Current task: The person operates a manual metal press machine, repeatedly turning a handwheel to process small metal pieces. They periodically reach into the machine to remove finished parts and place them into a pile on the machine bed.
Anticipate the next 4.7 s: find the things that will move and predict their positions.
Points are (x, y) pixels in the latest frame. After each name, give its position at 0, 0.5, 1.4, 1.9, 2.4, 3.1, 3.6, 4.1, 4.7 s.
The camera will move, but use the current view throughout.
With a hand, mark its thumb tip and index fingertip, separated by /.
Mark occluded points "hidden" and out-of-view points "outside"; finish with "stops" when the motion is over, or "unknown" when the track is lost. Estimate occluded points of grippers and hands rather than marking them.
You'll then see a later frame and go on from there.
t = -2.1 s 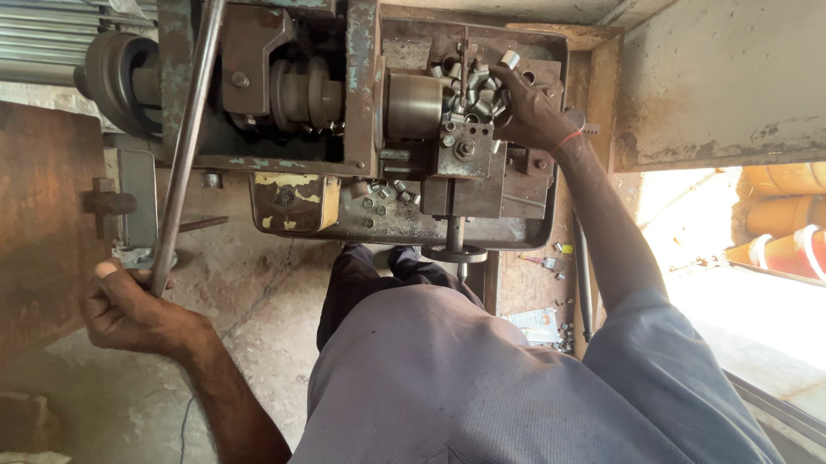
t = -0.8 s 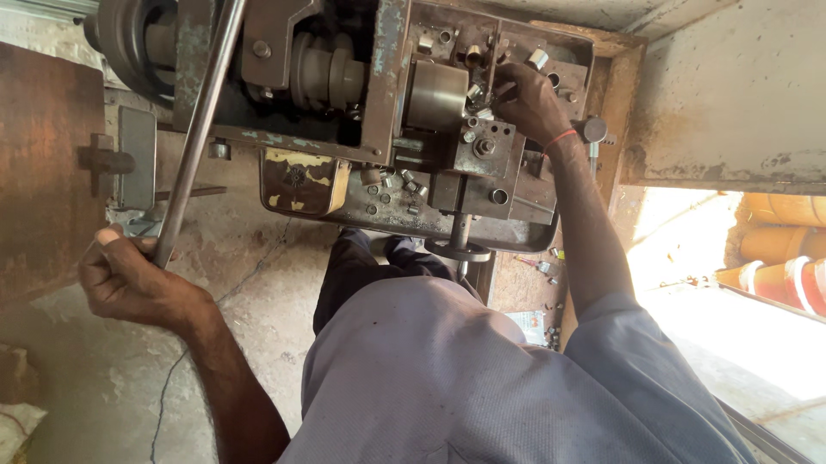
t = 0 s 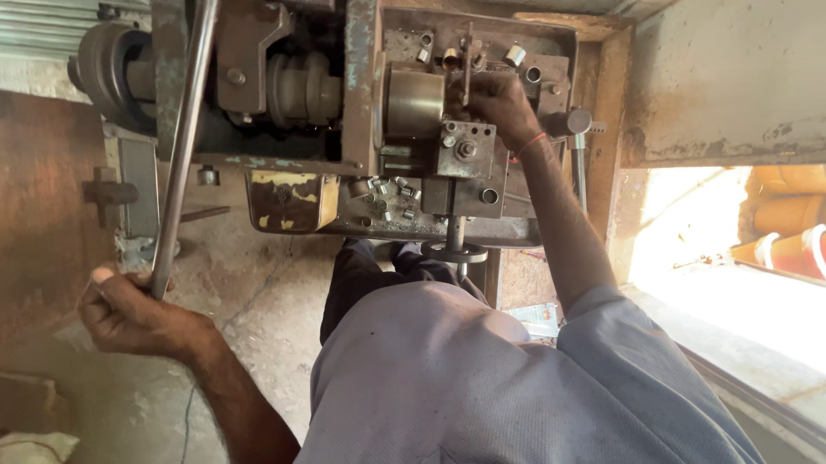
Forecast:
long steel lever: (185, 135) (171, 129) (174, 123) (172, 121) (169, 124) (176, 131) (183, 125) (221, 146) (182, 155)
short shiny metal sleeve: (515, 55) (515, 55) (535, 39) hidden hidden hidden hidden hidden hidden
short metal sleeve: (533, 75) (533, 75) (533, 75) (523, 95) hidden hidden hidden hidden hidden
short metal sleeve: (489, 196) (489, 196) (489, 196) (489, 196) (489, 196) (523, 137) hidden hidden hidden
left hand: (99, 277)/(129, 281) (89, 271)/(122, 285) (95, 271)/(122, 282) (98, 273)/(124, 279) (98, 272)/(113, 263) (105, 270)/(123, 264) (104, 269)/(127, 269) (136, 271)/(153, 274) (102, 280)/(134, 292)
right hand: (463, 93)/(456, 85) (442, 101)/(445, 57) (529, 46)/(525, 31) (519, 86)/(513, 91) (571, 104)/(578, 96) (520, 146)/(528, 128) (555, 171)/(571, 162) (622, 111)/(675, 102) (614, 70)/(587, 63)

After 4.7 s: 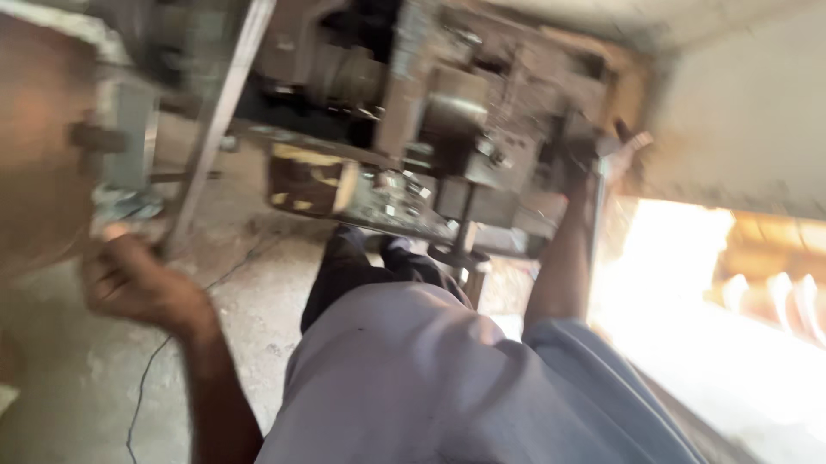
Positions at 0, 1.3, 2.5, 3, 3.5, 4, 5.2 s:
long steel lever: (219, 113) (260, 60) (258, 70) (194, 56) (238, 88) (254, 91) (206, 62)
metal handwheel: (458, 255) (458, 255) (458, 255) (458, 255) hidden hidden (474, 264)
left hand: (110, 226)/(139, 245) (197, 212)/(209, 197) (210, 210)/(208, 173) (129, 198)/(105, 170) (87, 221)/(118, 200) (88, 214)/(108, 206) (92, 147)/(38, 137)
right hand: (649, 129)/(623, 114) (420, 160)/(427, 148) (399, 231)/(407, 215) (446, 284)/(462, 281) (428, 253)/(436, 237) (428, 255)/(427, 234) (416, 266)/(416, 270)

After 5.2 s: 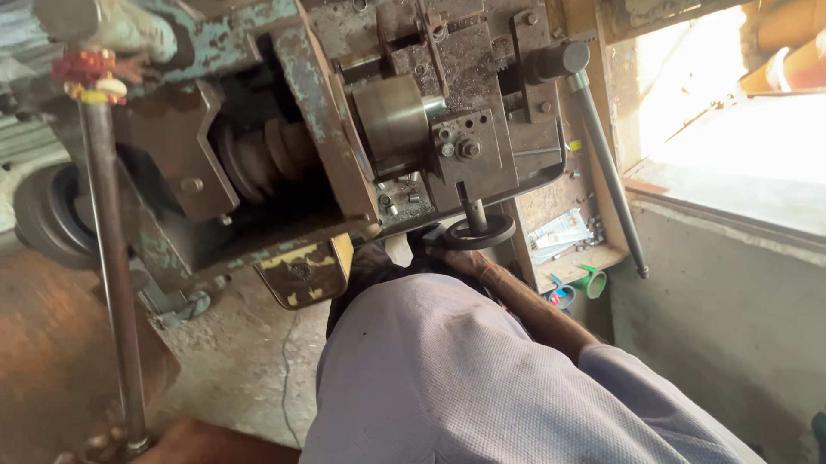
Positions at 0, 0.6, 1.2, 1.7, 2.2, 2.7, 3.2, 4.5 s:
long steel lever: (115, 273) (105, 285) (102, 286) (105, 285) (109, 284) (106, 287) (112, 276) (112, 278)
left hand: (96, 433)/outside outside outside outside outside outside outside outside
right hand: (430, 251)/(432, 250) (450, 265)/(448, 267) (491, 258)/(480, 262) (488, 249)/(478, 257) (540, 216)/(507, 244) (532, 215)/(507, 235) (492, 231)/(483, 234) (480, 246)/(475, 258)

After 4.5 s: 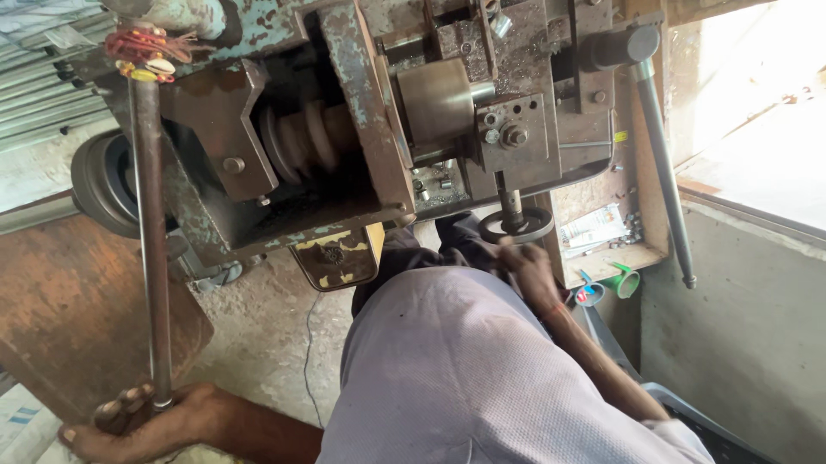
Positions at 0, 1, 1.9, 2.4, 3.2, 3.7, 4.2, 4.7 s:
left hand: (70, 437)/(103, 410) (84, 431)/(79, 409) (72, 442)/(102, 418) (81, 436)/(94, 409) (84, 442)/(96, 413) (84, 437)/(84, 411) (94, 454)/(103, 410) (89, 448)/(92, 409)
right hand: (510, 243)/(503, 254) (500, 241)/(499, 251) (490, 244)/(486, 248) (512, 238)/(500, 246) (567, 212)/(535, 239) (534, 242)/(528, 239) (503, 239)/(503, 237) (500, 246)/(496, 247)

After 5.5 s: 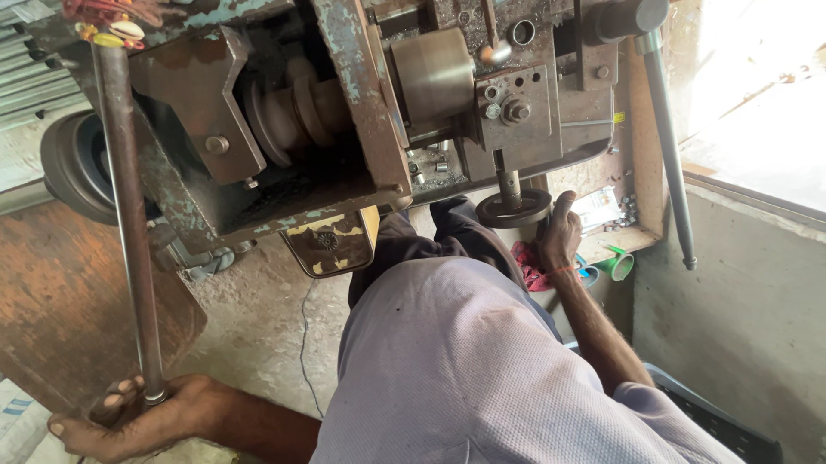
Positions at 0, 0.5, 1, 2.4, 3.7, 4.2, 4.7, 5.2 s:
left hand: (67, 438)/(87, 400) (67, 442)/(72, 402) (80, 439)/(77, 403) (70, 438)/(88, 403) (51, 432)/(89, 407) (48, 431)/(82, 407) (54, 433)/(92, 407) (61, 432)/(69, 401)
right hand: (574, 192)/(536, 219) (510, 212)/(504, 211) (503, 216)/(499, 210) (576, 188)/(533, 209) (522, 219)/(514, 208) (568, 192)/(528, 203) (573, 186)/(528, 202) (485, 215)/(482, 219)

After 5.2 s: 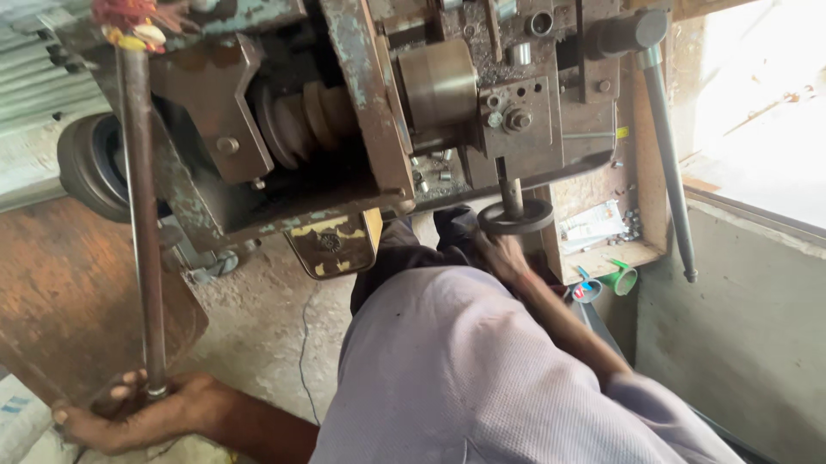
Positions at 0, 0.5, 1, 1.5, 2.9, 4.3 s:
left hand: (73, 425)/(81, 396) (116, 422)/(89, 407) (64, 426)/(87, 398) (68, 422)/(89, 396) (112, 423)/(96, 413) (73, 425)/(70, 399)
right hand: (489, 225)/(487, 229) (500, 228)/(500, 228) (520, 228)/(510, 222) (577, 203)/(532, 214) (509, 224)/(504, 218) (530, 222)/(514, 241)

